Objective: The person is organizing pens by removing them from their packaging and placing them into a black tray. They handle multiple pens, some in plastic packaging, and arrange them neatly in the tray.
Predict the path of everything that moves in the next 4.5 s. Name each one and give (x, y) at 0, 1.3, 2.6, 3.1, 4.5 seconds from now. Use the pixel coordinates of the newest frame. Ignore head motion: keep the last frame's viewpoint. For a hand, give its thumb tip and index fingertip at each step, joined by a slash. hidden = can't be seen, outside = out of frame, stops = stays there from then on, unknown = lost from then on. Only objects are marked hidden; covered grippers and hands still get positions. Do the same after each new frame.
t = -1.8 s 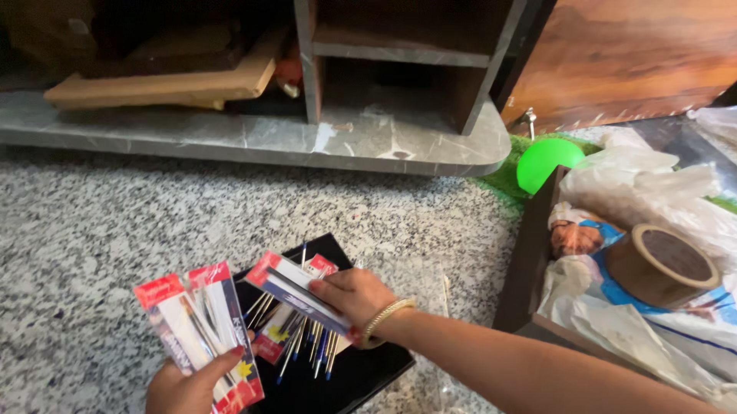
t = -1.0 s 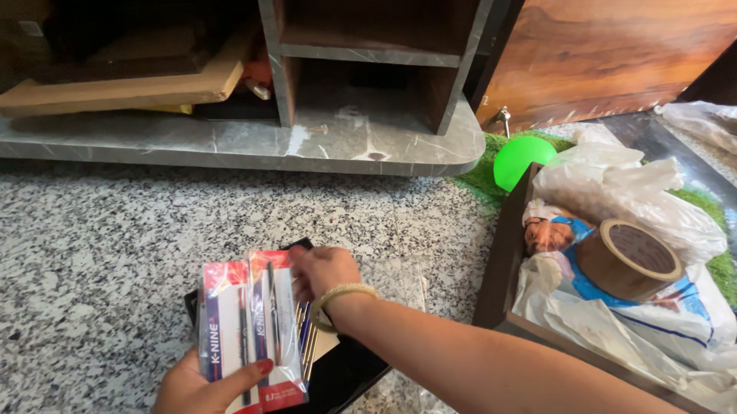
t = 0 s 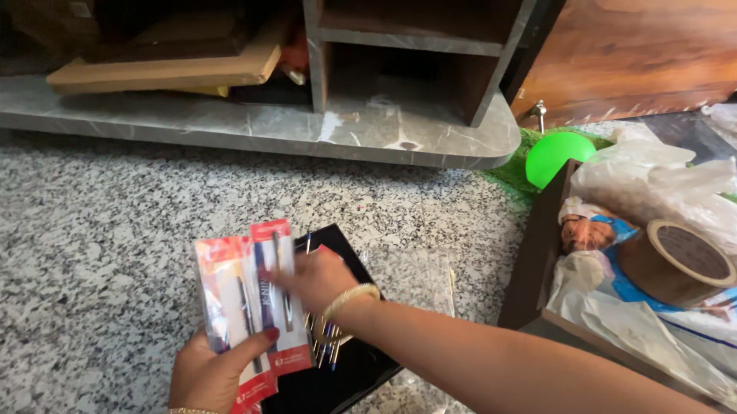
bunch of red and white pen packets: (244, 320) (313, 333) outside outside (229, 329)
red and white K-Nine pen packet: (280, 297) (306, 319) outside outside (216, 325)
pen packet with yellow star: (299, 296) (299, 296) (299, 296) (299, 296) (308, 309)
left hand: (267, 338)/(261, 317) (321, 349)/(296, 328) outside outside/(54, 401) (250, 343)/(239, 315)
right hand: (266, 274)/(285, 284) (383, 343)/(386, 331) (102, 382)/(128, 379) (162, 352)/(173, 339) (332, 297)/(308, 286)

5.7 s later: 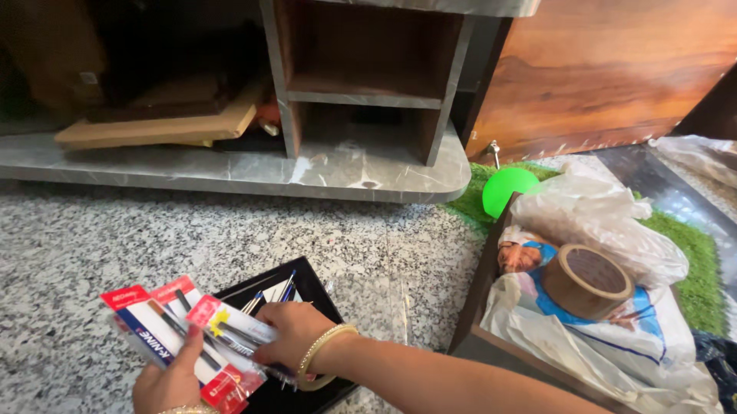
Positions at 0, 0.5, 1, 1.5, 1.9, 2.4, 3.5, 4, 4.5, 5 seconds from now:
bunch of red and white pen packets: (182, 343) (222, 312) (155, 294) (163, 318) (162, 322) (211, 349) (218, 351) (316, 280) (243, 329) (172, 362)
red and white K-Nine pen packet: (164, 342) (213, 301) (143, 281) (157, 307) (157, 309) hidden hidden hidden hidden hidden
pen packet with yellow star: (248, 334) (269, 335) (218, 321) (237, 335) (240, 349) (244, 322) (230, 351) (320, 282) (242, 328) (177, 360)
left hand: (195, 332)/(192, 339) (241, 320)/(226, 319) (191, 291)/(170, 288) (204, 307)/(187, 305) (205, 317)/(184, 314) (229, 332)/(234, 333) (230, 362)/(227, 357) (261, 345)/(267, 343) (249, 312)/(254, 315) (185, 345)/(171, 339)
right hand: (252, 357)/(259, 335) (246, 295)/(262, 323) (279, 343)/(288, 331) (272, 396)/(281, 393) (228, 349)/(251, 353) (266, 354)/(270, 339) (286, 303)/(321, 275) (315, 300)/(323, 282) (249, 359)/(268, 338) (302, 289)/(307, 275)

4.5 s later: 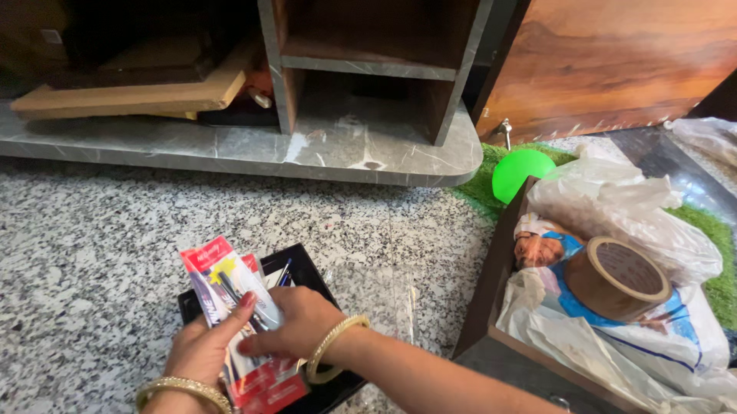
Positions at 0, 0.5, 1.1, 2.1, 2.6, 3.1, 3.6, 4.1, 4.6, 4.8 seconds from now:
bunch of red and white pen packets: (240, 325) (164, 359) (316, 253) (316, 313) (298, 324) (309, 337) stops
pen packet with yellow star: (240, 320) (172, 351) (314, 251) (319, 318) (291, 338) (279, 356) stops
blue-capped pen refill: hidden hidden hidden hidden hidden hidden (265, 330) (248, 324) (247, 332) (249, 333)
bunch of loose blue-capped refills: (278, 329) (278, 329) (278, 329) (263, 317) (255, 352) (256, 358) hidden hidden hidden hidden
left hand: (247, 302)/(253, 304) (180, 335)/(164, 329) (277, 305)/(268, 300) (276, 346)/(239, 333) (230, 322)/(229, 317) (233, 319)/(232, 312) (262, 333)/(255, 310) (240, 317)/(239, 295) stops
right hand: (248, 354)/(268, 329) (304, 278)/(310, 262) (299, 291)/(311, 277) (326, 332)/(339, 271) (313, 366)/(321, 340) (297, 319)/(298, 279) (267, 354)/(266, 354) (268, 363)/(254, 340) (265, 353)/(250, 342) (265, 353)/(251, 343)

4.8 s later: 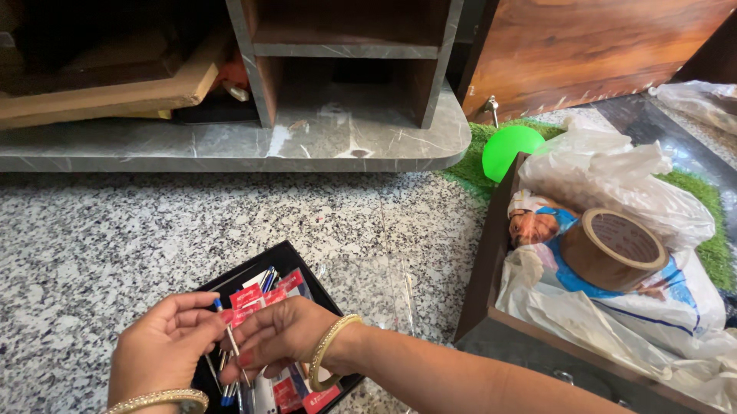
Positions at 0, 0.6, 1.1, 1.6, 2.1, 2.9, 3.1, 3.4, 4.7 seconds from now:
blue-capped pen refill: (231, 339) (267, 281) (276, 288) (275, 289) (295, 290) (244, 308) (263, 296) (253, 302) hidden
clear plastic bag: (368, 306) (368, 306) (368, 306) (368, 306) (368, 306) (368, 306) (368, 306) (368, 306) (372, 261)
left hand: (222, 318)/(215, 301) (254, 324)/(256, 328) (248, 356)/(248, 330) (252, 333)/(245, 331) (244, 364)/(233, 328) (238, 295)/(237, 300) (268, 306)/(264, 304) (259, 306)/(258, 306) (368, 377)/(365, 322)
right hand: (249, 359)/(234, 350) (264, 302)/(271, 300) (270, 302)/(282, 286) (265, 305)/(278, 294) (290, 289)/(289, 287) (258, 336)/(267, 342) (269, 328)/(284, 327) (259, 342)/(283, 341) (384, 284)/(391, 280)

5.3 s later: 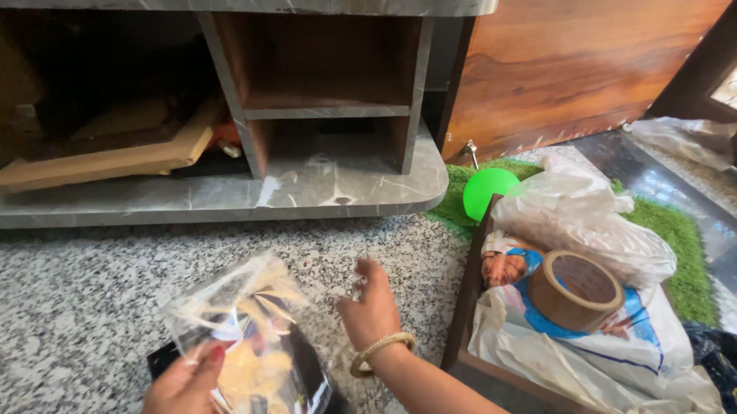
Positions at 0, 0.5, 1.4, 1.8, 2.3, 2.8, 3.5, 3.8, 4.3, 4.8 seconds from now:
clear plastic bag: (251, 339) (143, 334) (249, 279) (294, 283) (622, 367) (653, 398) (554, 360) (375, 391) outside outside
dark blue patterned cloth: (714, 359) (714, 359) (714, 359) (714, 359) (693, 369) (692, 362) outside (423, 393) (266, 327) outside
left hand: (221, 350)/(233, 342) (71, 345)/(98, 341) (235, 268)/(249, 251) (280, 274)/(291, 261) (594, 332)/(597, 314) (600, 366)/(608, 353) (490, 341)/(495, 317) (323, 339)/(339, 320) outside outside
right hand: (335, 292)/(357, 257) (269, 333)/(317, 269) (279, 277)/(293, 268) (331, 271)/(350, 242) (675, 337)/(682, 315) (678, 400)/(688, 378) outside (370, 326)/(387, 269) (244, 281)/(279, 243) outside

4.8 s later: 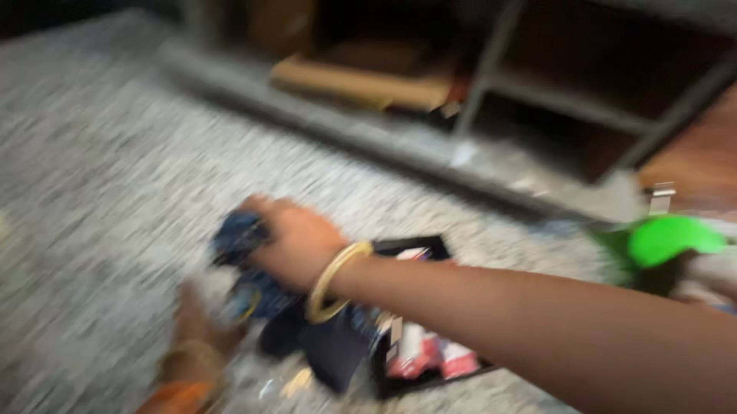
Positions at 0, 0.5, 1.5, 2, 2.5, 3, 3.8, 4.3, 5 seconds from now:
pen packet with yellow star: (409, 328) (409, 328) (409, 328) (409, 328) (409, 328) (413, 333) (418, 324) (351, 285) (302, 310)
clear plastic bag: (271, 339) (262, 328) (237, 334) (198, 367) (245, 330) (247, 298) (247, 298) (236, 294) (238, 287)
dark blue patterned cloth: (288, 299) outside outside (266, 383) (325, 384) stops
left hand: (260, 316)/(214, 271) (242, 323)/(248, 286) (228, 351)/(189, 312) outside/(196, 370) (264, 382)/(263, 332) (303, 365)/(277, 313) (312, 358)/(298, 312) (278, 315)/(277, 326) (271, 328)/(282, 287)
right hand: (250, 268)/(239, 221) outside outside outside/(232, 407) (351, 364)/(355, 321) (408, 313)/(408, 278) (404, 297)/(414, 268) (383, 275)/(395, 240) (331, 317)/(327, 293)

